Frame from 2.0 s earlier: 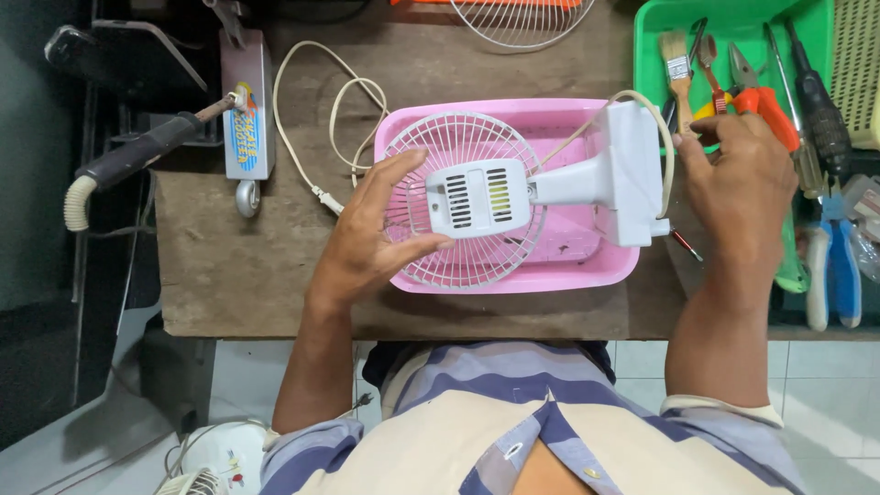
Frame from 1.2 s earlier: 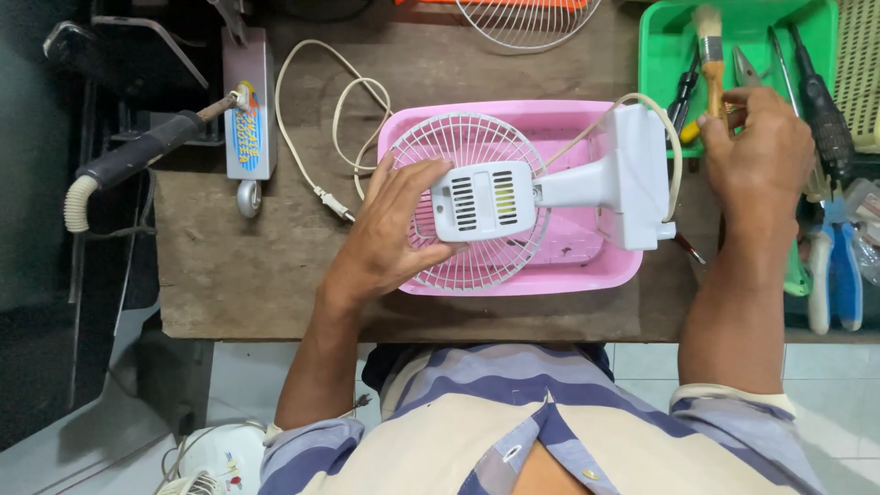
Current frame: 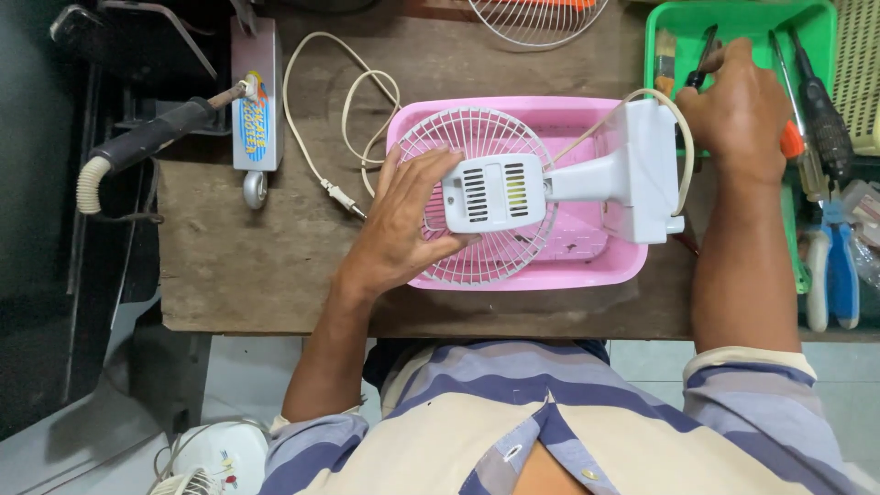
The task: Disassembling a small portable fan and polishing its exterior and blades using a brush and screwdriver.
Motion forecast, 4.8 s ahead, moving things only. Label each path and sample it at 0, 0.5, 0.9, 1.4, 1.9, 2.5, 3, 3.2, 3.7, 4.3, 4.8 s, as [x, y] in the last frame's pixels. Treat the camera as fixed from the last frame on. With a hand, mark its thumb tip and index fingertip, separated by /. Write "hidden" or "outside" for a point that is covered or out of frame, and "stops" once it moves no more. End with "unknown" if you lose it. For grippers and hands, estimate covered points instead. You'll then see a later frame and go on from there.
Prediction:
small white portable fan: [545, 186] [543, 186] [542, 188] [531, 190] [521, 186] [521, 186] [525, 181] [518, 182] [469, 228] [474, 229] [484, 231]
black-handled screwdriver: [696, 78] [754, 116] [813, 99] [441, 265] [398, 228] [398, 224] [398, 219] [404, 214] [398, 227] [394, 243] [396, 224]
left hand: [477, 240]/[458, 157] [477, 239]/[454, 156] [477, 241]/[455, 157] [478, 240]/[457, 155] [478, 239]/[456, 153] [478, 239]/[455, 153] [478, 240]/[453, 153] [476, 257]/[452, 149] [452, 196]/[436, 198] [468, 249]/[450, 156] [450, 196]/[459, 170]
right hand: [696, 94]/[717, 75] [778, 108]/[763, 94] [777, 102]/[807, 56] [511, 184]/[527, 124] [451, 187]/[462, 149] [451, 188]/[466, 155] [455, 183]/[452, 113] [447, 181]/[453, 109] [442, 202]/[394, 135] [402, 200]/[513, 173] [464, 191]/[414, 109]

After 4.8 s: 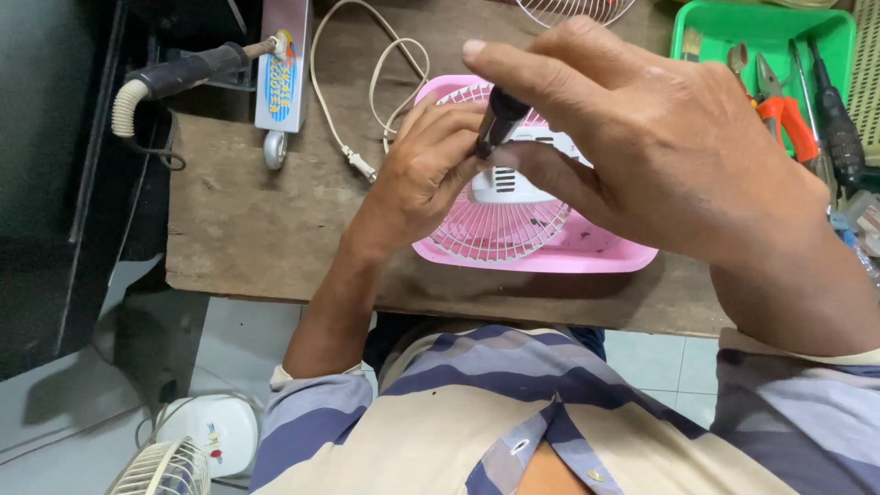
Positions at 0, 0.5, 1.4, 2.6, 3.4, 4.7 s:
black-handled screwdriver: [498, 124] [505, 119] [510, 121] [486, 162] [514, 132] [503, 124]
left hand: [492, 157]/[502, 133] [480, 157]/[491, 149] [491, 164]/[497, 138] [503, 216]/[491, 115] stops
right hand: [517, 144]/[481, 50] [461, 166]/[568, 108] [495, 122]/[533, 94] [476, 127]/[471, 60] [506, 129]/[559, 111] [476, 136]/[481, 88]

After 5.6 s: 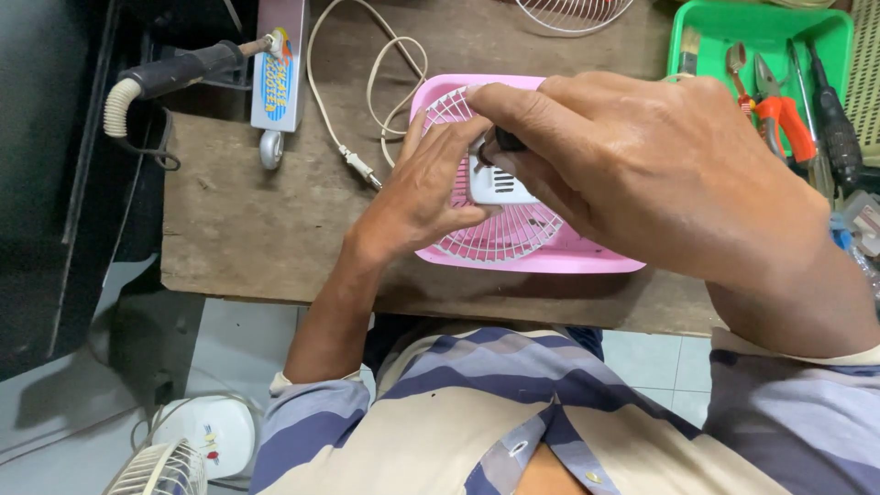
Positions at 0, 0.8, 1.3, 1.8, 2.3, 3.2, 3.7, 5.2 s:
small white portable fan: [517, 193] [524, 192] [510, 200] [545, 190] [571, 166] stops
black-handled screwdriver: [502, 142] [507, 142] [511, 155] [531, 142] [691, 188] [741, 263] [738, 268] [688, 269]
left hand: [498, 213]/[496, 120] [500, 212]/[492, 117] [500, 212]/[490, 113] [498, 214]/[496, 119] [528, 225]/[523, 117] [523, 211]/[526, 124] [527, 204]/[519, 125] [548, 198]/[548, 126]
right hand: [522, 148]/[482, 93] [507, 146]/[504, 104] [495, 172]/[493, 122] [515, 163]/[547, 113] [799, 134]/[730, 120] [826, 211]/[761, 215] [812, 214]/[753, 223] [677, 207]/[691, 175]

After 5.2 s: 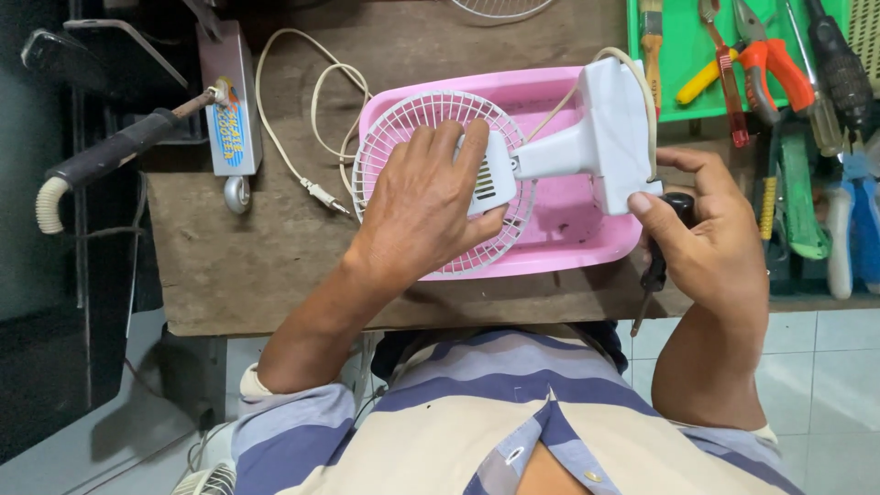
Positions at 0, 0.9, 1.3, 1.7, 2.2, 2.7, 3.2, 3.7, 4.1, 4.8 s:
black-handled screwdriver: [659, 261] [647, 230] [648, 230] [652, 229] [656, 230] [728, 250] [727, 208] [769, 155] [806, 93] [771, 69]
wooden-handled paintbrush: [652, 49] [652, 49] [652, 49] [652, 49] [652, 49] [652, 49] [652, 49] [652, 49] [652, 49] [699, 48]
right hand: [637, 196]/[651, 158] [593, 212]/[650, 160] [598, 212]/[653, 162] [600, 214]/[652, 158] [607, 213]/[656, 159] [718, 180]/[723, 148] [728, 132]/[731, 125] [830, 81]/[840, 69] [864, 62]/outside [799, 33]/[820, 14]

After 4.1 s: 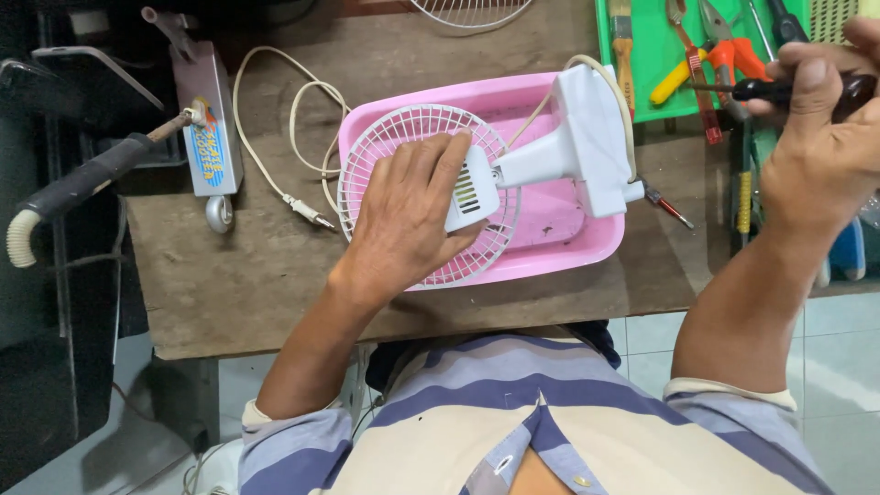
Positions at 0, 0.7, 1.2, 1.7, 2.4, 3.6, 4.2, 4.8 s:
black-handled screwdriver: [773, 91] [738, 69] [693, 89] [691, 88] [692, 85] [688, 78] [692, 76] [696, 70]
wooden-handled paintbrush: [623, 58] [668, 51] stops
right hand: [825, 59]/[844, 33] [762, 34]/[781, 15] [722, 57]/[736, 35] [720, 56]/[732, 35] [721, 53]/[732, 33] [708, 50]/[723, 32] [715, 47]/[732, 30] [718, 40]/[732, 22]

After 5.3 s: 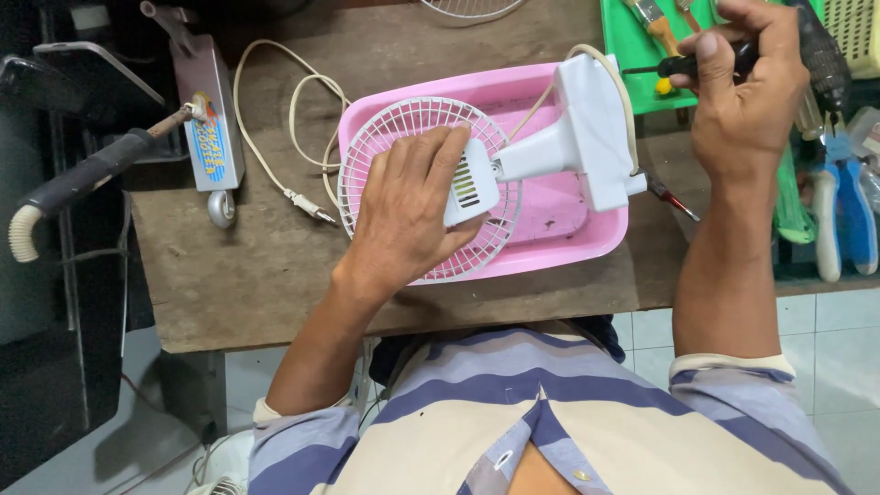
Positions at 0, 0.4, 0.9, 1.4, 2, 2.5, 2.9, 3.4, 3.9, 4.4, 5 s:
black-handled screwdriver: [689, 63] [690, 65] [696, 58] [700, 59] [695, 61] [701, 59] hidden hidden hidden [586, 270] [609, 274]
left hand: [486, 215]/[465, 130] [485, 215]/[466, 131] [488, 214]/[465, 130] [486, 216]/[465, 132] [485, 216]/[466, 133] [486, 215]/[465, 132] [487, 215]/[467, 132] [487, 217]/[465, 134] [491, 224]/[463, 133] [515, 278]/[527, 247] [491, 171]/[502, 138]
right hand: [712, 30]/[723, 12] [718, 31]/[726, 11] [723, 26]/[731, 12] [733, 23]/[739, 5] [724, 25]/[730, 6] [734, 22]/[742, 6] unknown

